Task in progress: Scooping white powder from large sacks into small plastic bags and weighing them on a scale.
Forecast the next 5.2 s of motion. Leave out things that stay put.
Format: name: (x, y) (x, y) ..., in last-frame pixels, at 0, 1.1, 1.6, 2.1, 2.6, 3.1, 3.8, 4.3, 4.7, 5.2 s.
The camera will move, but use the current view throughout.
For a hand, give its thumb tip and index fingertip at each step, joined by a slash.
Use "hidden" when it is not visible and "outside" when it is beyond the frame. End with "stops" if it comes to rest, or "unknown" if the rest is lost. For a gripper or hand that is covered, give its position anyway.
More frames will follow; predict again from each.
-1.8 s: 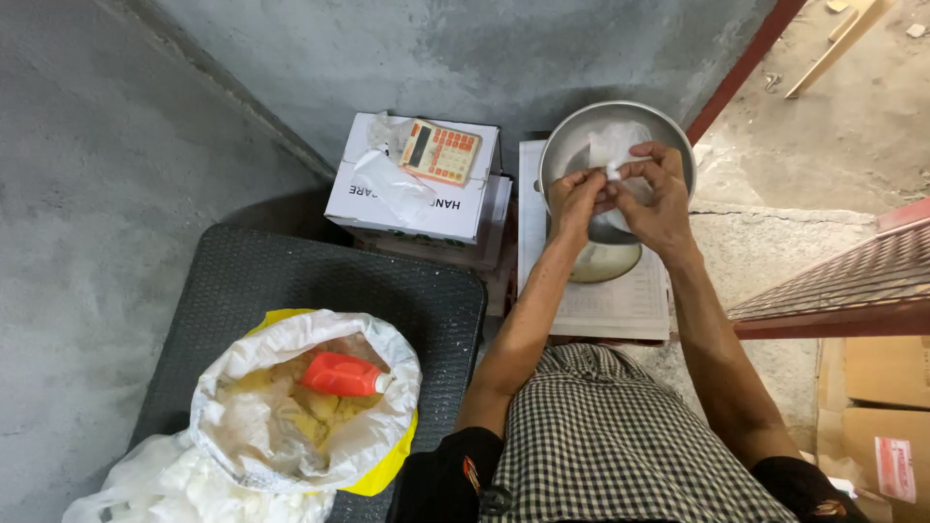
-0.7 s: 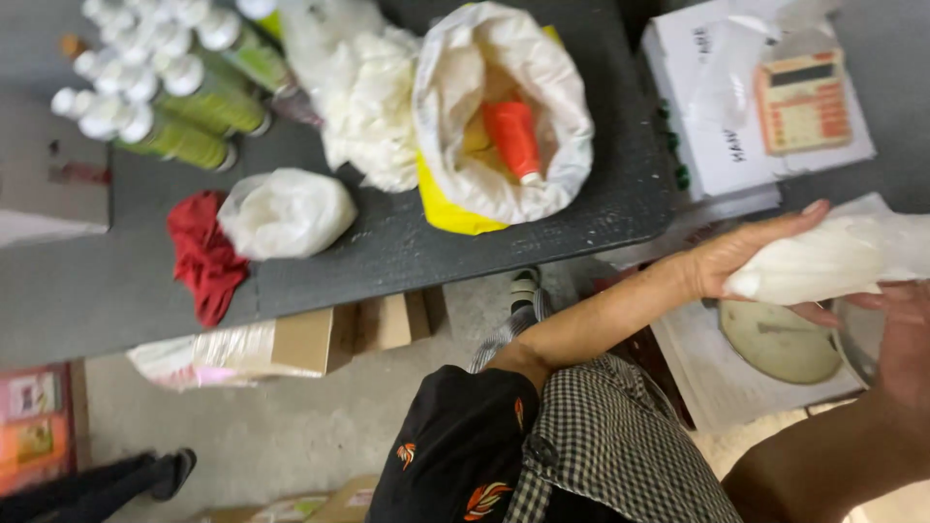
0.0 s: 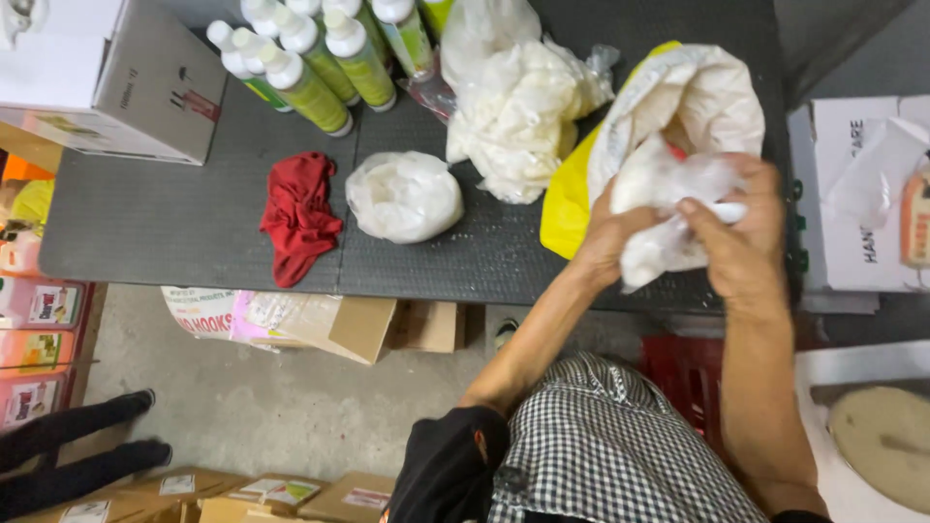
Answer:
small plastic bag filled with white powder: (668, 211) (530, 84) stops
yellow and white sack of powder: (661, 123) (661, 123) (666, 156) (705, 157) (683, 169) (684, 170) (676, 169) (676, 169) (687, 163) (690, 159)
red plastic scoop with white cap: (658, 184) (658, 184) (658, 184) (658, 184) (657, 174) (670, 218) (677, 212) (678, 217) (669, 205) (677, 201)
left hand: (662, 216)/(660, 174) (516, 116)/(512, 87) (616, 176)/(579, 117) (640, 191)/(623, 136) (616, 211)/(584, 175) (631, 203)/(602, 165) (623, 205)/(594, 172) (623, 211)/(585, 180) (650, 220)/(620, 194) (652, 190)/(647, 190)
right hand: (683, 205)/(712, 169) (759, 112)/(791, 87) (742, 149)/(777, 127) (697, 194)/(718, 180) (669, 184)/(694, 170) (708, 200)/(697, 187) (719, 207)/(715, 192) (715, 249)/(708, 224) (688, 210)/(681, 197) (733, 186)/(707, 183)

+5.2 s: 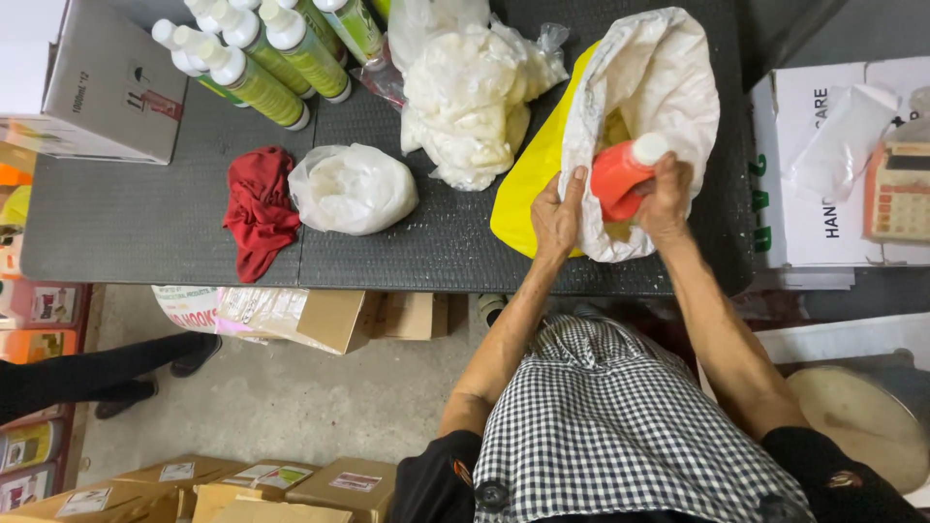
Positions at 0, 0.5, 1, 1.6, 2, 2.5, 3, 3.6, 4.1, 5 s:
yellow and white sack of powder: (622, 134) (615, 121) (608, 124) (612, 129) (610, 135) (614, 137) (602, 134) (604, 129) (600, 120) (611, 123)
red plastic scoop with white cap: (625, 176) (624, 172) (655, 129) (683, 123) (682, 142) (653, 147) (731, 117) (698, 130) (707, 135) (713, 204)
left hand: (581, 171)/(581, 170) (567, 153)/(575, 155) (578, 157)/(573, 156) (560, 163)/(557, 162) (566, 171)/(565, 170) (602, 171)/(594, 162) (565, 152)/(552, 148) (556, 154)/(547, 145) (537, 149)/(536, 144) (537, 139)/(540, 134)
right hand: (669, 158)/(648, 156) (658, 150)/(655, 168) (751, 72)/(711, 70) (699, 113)/(706, 103) (686, 130)/(697, 132) (650, 127)/(657, 142) (755, 106)/(762, 102) (717, 122)/(718, 134) (778, 158)/(760, 150) (713, 238)/(683, 234)

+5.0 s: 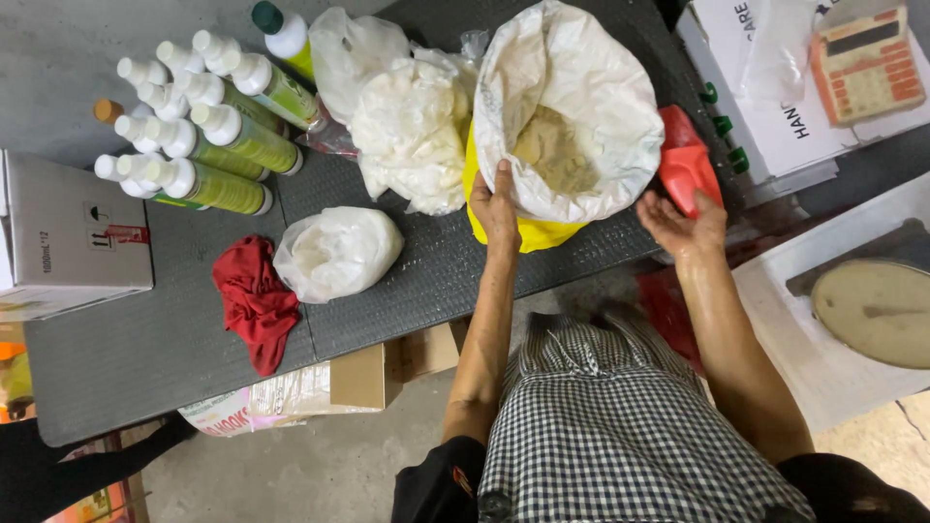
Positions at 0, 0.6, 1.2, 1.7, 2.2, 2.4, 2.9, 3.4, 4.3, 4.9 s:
yellow and white sack of powder: (564, 123) (570, 129) (525, 88) (538, 146) (528, 129) (510, 138) (508, 127) (505, 120) (542, 73) (569, 95)
red plastic scoop with white cap: (687, 163) (666, 160) stops
left hand: (500, 163)/(500, 156) (534, 92)/(459, 58) (448, 72)/(427, 54) (464, 188)/(455, 182) (452, 154)/(438, 146) (432, 166)/(414, 156) (428, 141)/(415, 133) (416, 148)/(402, 137) (478, 66)/(415, 32) (488, 55)/(490, 76)
right hand: (698, 190)/(667, 195) (592, 129)/(640, 70) (579, 35)/(586, 14) (594, 131)/(595, 114) (581, 110)/(578, 82) (562, 119)/(559, 81) (549, 47)/(542, 48) (570, 33)/(564, 20) (598, 59)/(608, 12) (651, 18)/(638, 33)

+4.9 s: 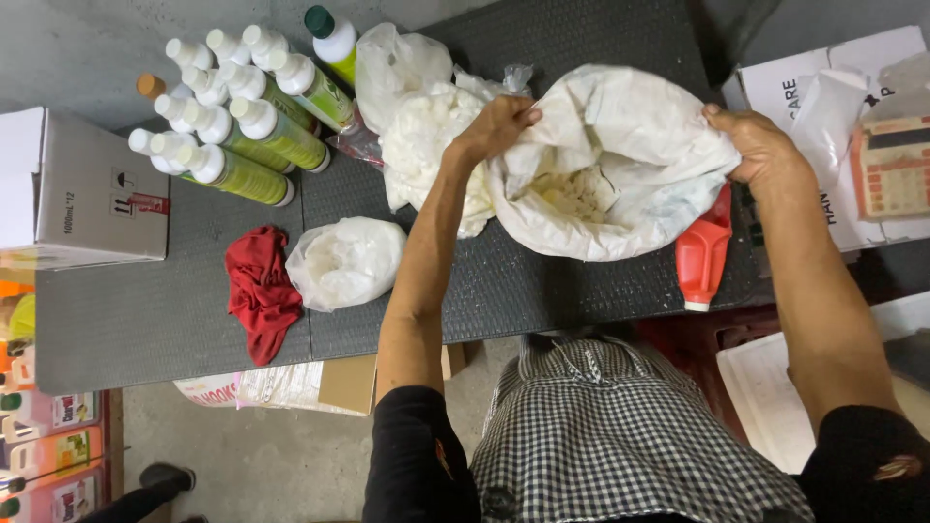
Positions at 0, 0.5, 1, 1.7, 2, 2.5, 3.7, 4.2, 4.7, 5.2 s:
yellow and white sack of powder: (610, 163) (598, 179) (603, 181) (620, 175) (618, 182) (626, 193) (596, 211) (591, 202) (603, 192) (601, 192)
left hand: (540, 111)/(537, 130) (506, 140)/(501, 154) (547, 145)/(529, 121) (516, 194)/(518, 160) (529, 210)/(517, 180) (560, 182)/(541, 192) (505, 190)/(518, 193) (564, 252)/(524, 233) (522, 236)/(499, 208) (509, 237)/(492, 191)
right hand: (706, 107)/(690, 117) (683, 138)/(675, 153) (614, 176)/(620, 141) (637, 103)/(643, 109) (665, 102)/(673, 88) (651, 242)/(637, 243) (630, 305)/(631, 282) (637, 201)/(655, 121) (668, 206)/(720, 147) (678, 194)/(718, 140)

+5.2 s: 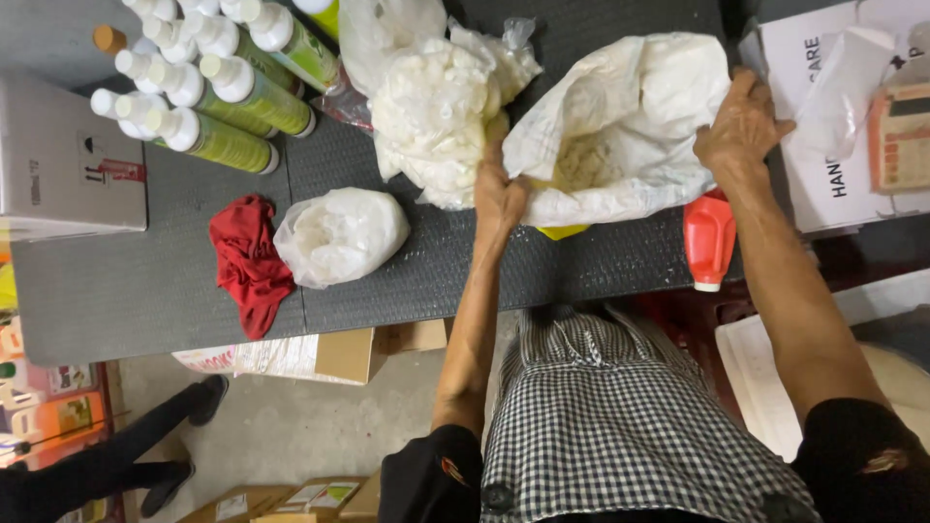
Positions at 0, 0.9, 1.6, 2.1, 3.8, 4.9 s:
yellow and white sack of powder: (618, 134) (628, 133) (603, 167) (607, 163) (626, 150) (635, 130)
left hand: (519, 183)/(501, 132) (576, 120)/(591, 93) (570, 167)/(594, 151) (562, 202)/(553, 208) (487, 209)/(486, 176) (346, 208)/(335, 198)
right hand: (697, 136)/(746, 74) (610, 244)/(597, 207) (621, 146)/(628, 58) (640, 108)/(648, 51) (598, 171)/(610, 110) (466, 258)/(455, 212)

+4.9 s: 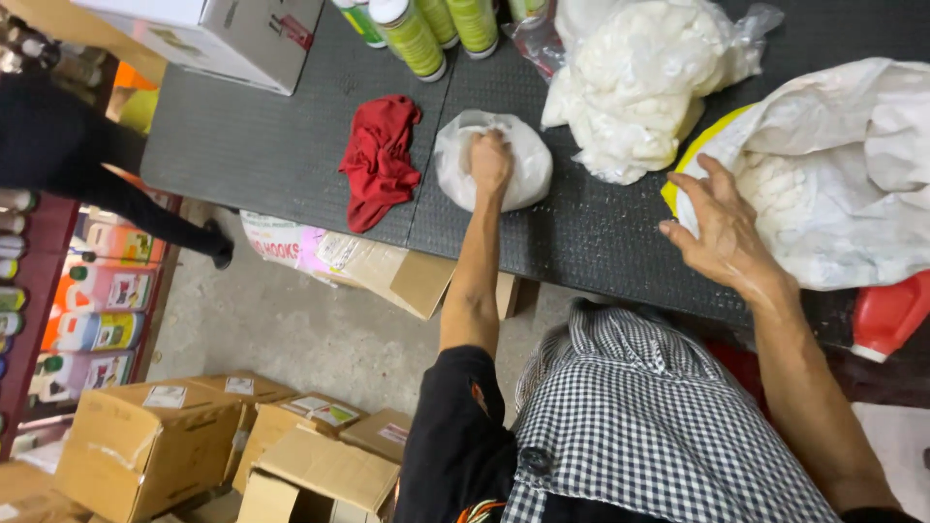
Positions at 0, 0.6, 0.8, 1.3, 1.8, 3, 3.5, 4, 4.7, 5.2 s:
empty clear plastic bag: hidden (551, 145) (674, 194) outside outside outside outside outside outside outside
left hand: (508, 145)/(502, 130) (505, 136)/(511, 128) (620, 164)/(624, 165) (856, 216)/(879, 195) (921, 271)/(908, 254) outside outside outside outside (910, 274)/outside
right hand: (665, 230)/(675, 179) (648, 198)/(646, 156) (722, 190)/(718, 171) outside outside outside outside outside outside outside

